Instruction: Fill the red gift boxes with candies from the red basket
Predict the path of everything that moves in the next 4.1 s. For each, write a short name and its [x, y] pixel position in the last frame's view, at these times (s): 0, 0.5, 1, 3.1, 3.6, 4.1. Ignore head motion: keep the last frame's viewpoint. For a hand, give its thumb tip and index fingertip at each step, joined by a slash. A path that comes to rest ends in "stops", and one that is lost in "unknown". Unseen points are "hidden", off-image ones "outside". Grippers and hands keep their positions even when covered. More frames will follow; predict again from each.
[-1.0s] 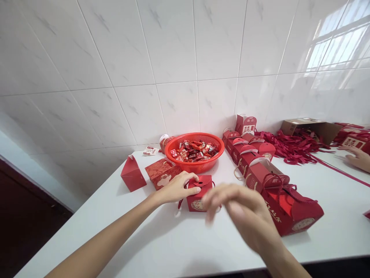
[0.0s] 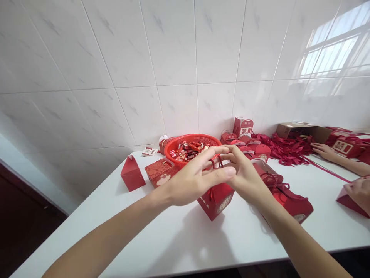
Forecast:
red gift box with cord handles and gold emblem: [216, 196] [237, 192] hidden hidden hidden hidden
red tapered gift box with cartoon couple: [132, 175] [132, 175] [132, 175] [132, 175] [141, 172] [150, 170]
left hand: [234, 169]/[236, 151] [270, 162]/[261, 130] [281, 148]/[265, 114] [132, 162]/[131, 158] unknown
right hand: [214, 169]/[217, 150] [231, 158]/[232, 136] unknown

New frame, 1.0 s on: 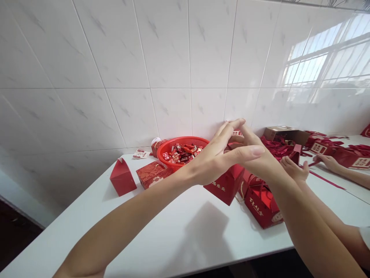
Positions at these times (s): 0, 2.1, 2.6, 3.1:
red tapered gift box with cartoon couple: [123, 178] [123, 178] [132, 175] [142, 173]
left hand: [264, 149]/[251, 120] [123, 165]/[122, 161] unknown

